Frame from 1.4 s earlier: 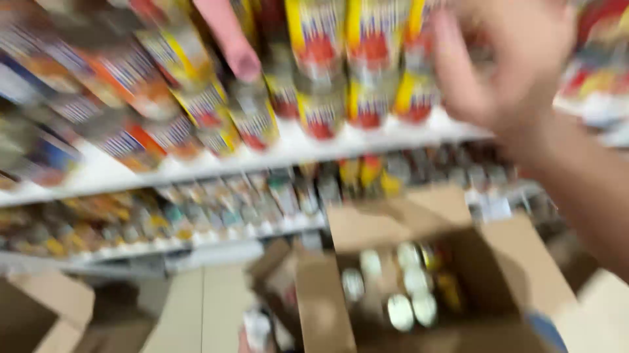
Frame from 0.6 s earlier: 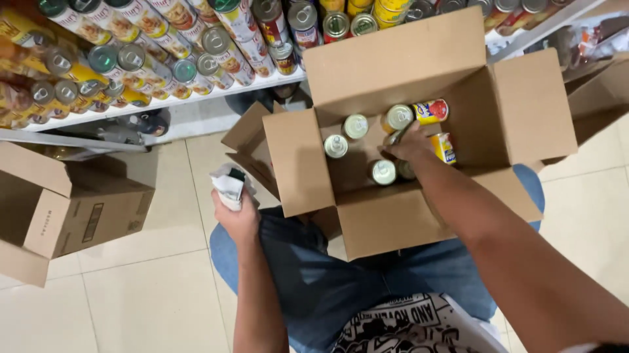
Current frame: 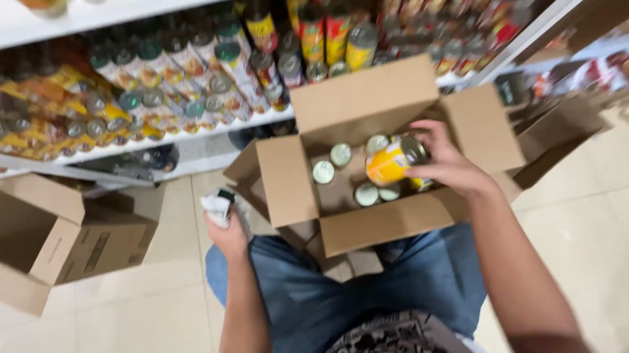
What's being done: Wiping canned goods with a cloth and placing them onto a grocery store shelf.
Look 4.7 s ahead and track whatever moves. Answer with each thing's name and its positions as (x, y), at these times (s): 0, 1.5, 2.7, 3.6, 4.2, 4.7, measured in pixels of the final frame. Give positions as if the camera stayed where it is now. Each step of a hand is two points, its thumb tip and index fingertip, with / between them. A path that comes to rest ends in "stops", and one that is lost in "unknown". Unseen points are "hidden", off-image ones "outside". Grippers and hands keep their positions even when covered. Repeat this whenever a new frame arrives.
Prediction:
white cloth with green patch: (218, 207) (349, 281) (351, 270) (400, 263) (371, 288) (363, 285)
yellow Argentina corned beef can: (395, 161) (362, 264) (367, 283) (429, 260) (393, 285) (395, 307)
left hand: (230, 205)/(218, 201) (376, 280)/(349, 256) (362, 275)/(301, 245) (420, 293)/(369, 254) (381, 308)/(329, 256) (344, 288)/(350, 231)
right hand: (403, 169)/(407, 129) (386, 203)/(346, 174) (375, 245)/(347, 208) (439, 249)/(415, 188) (392, 271)/(372, 221) (419, 280)/(376, 228)

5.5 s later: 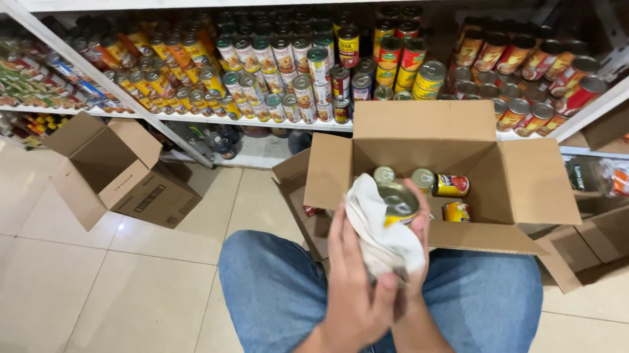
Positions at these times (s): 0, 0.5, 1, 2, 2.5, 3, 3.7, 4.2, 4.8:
white cloth with green patch: (381, 235) (375, 226) (363, 209) (384, 227) (386, 229) (385, 222) (376, 227) (370, 242) (303, 234)
yellow Argentina corned beef can: (396, 212) (393, 229) (377, 206) (399, 216) (401, 227) (398, 229) (396, 239) (389, 223) (364, 233)
left hand: (391, 266)/(352, 212) (366, 228)/(359, 188) (363, 212)/(339, 177) (399, 258)/(363, 210) (381, 238)/(365, 192) (387, 235)/(363, 180) (372, 229)/(372, 179) (364, 232)/(361, 217) (300, 237)/(319, 196)
right hand: (421, 221)/(396, 192) (415, 238)/(393, 204) (397, 213)/(377, 191) (417, 223)/(380, 195) (416, 242)/(390, 211) (425, 235)/(395, 197) (432, 254)/(401, 188) (429, 226)/(405, 189) (391, 237)/(393, 209)

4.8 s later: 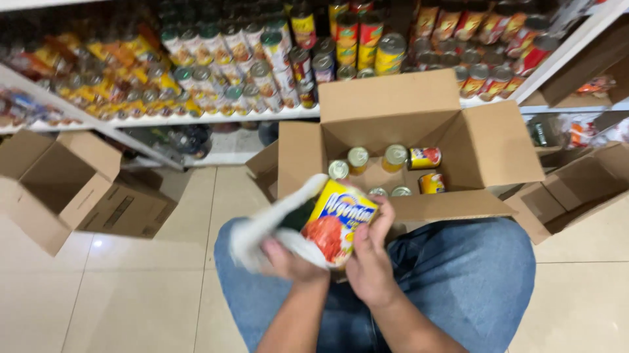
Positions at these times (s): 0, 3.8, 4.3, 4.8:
yellow Argentina corned beef can: (339, 223) outside outside hidden
right hand: (365, 224)/(365, 194) outside outside (380, 114)/(383, 110)

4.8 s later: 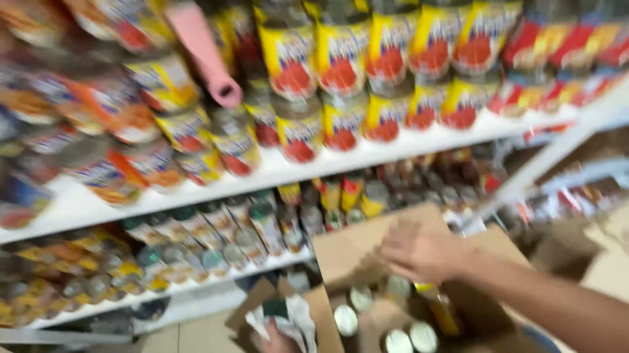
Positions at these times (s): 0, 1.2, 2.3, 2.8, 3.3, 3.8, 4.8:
white cloth with green patch: hidden (296, 306) (344, 351) outside outside outside outside
yellow Argentina corned beef can: (425, 284) (429, 261) (438, 318) (383, 333) (379, 309) (403, 333) (476, 337)
right hand: (391, 256)/(392, 249) (416, 281)/(433, 250) (476, 303)/(413, 298) (404, 311)/(373, 308) (389, 308)/(374, 308) (413, 315)/(387, 309) (491, 304)/(455, 289)

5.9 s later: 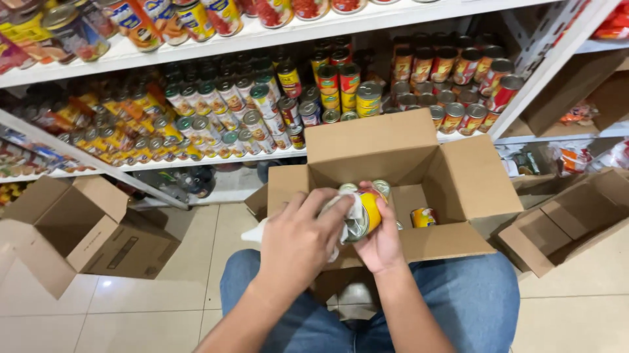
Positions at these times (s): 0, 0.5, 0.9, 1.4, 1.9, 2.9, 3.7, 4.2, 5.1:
white cloth with green patch: (339, 221) (333, 222) (327, 246) (317, 206) (334, 214) (337, 221) (349, 224) (339, 205) (354, 225)
yellow Argentina corned beef can: (362, 215) (359, 213) (355, 211) (330, 195) (340, 194) (342, 198) (350, 199) (353, 202) (360, 202)
left hand: (342, 227)/(350, 204) (338, 232)/(351, 205) (346, 255)/(357, 231) (295, 200)/(284, 174) (338, 223)/(301, 194) (334, 212)/(300, 181) (355, 227)/(317, 193) (344, 206)/(310, 170) (365, 240)/(331, 204)
right hand: (384, 196)/(366, 184) (380, 197)/(364, 185) (382, 197)/(365, 187) (356, 209)/(337, 193) (351, 218)/(346, 192) (376, 213)/(355, 189) (373, 208)/(365, 184) (368, 214)/(362, 192) (384, 207)/(371, 186)

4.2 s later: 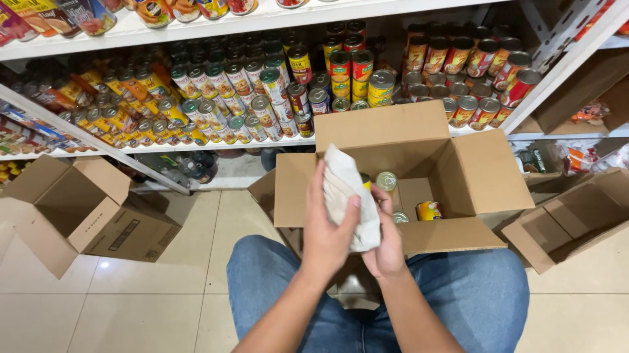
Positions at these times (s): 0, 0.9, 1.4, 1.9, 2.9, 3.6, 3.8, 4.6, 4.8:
white cloth with green patch: (350, 199) (365, 220) (355, 222) (349, 208) (366, 240) (370, 234) (363, 221) (356, 223) (369, 253)
yellow Argentina corned beef can: (362, 196) (369, 197) (367, 204) (363, 202) (364, 208) (371, 203) (372, 208) (372, 219) (388, 228)
left hand: (355, 201)/(321, 163) (375, 235)/(342, 198) (346, 214)/(328, 183) (348, 203)/(321, 167) (366, 240)/(333, 206) (372, 237)/(337, 201) (365, 219)/(334, 180) (368, 229)/(337, 184) (379, 255)/(356, 205)
right hand: (377, 209)/(371, 186) (394, 203)/(381, 181) (387, 206)/(367, 190) (383, 205)/(355, 195) (380, 213)/(370, 187) (394, 204)/(370, 181) (396, 209)/(361, 198) (391, 202)/(355, 184) (394, 193)/(354, 181)

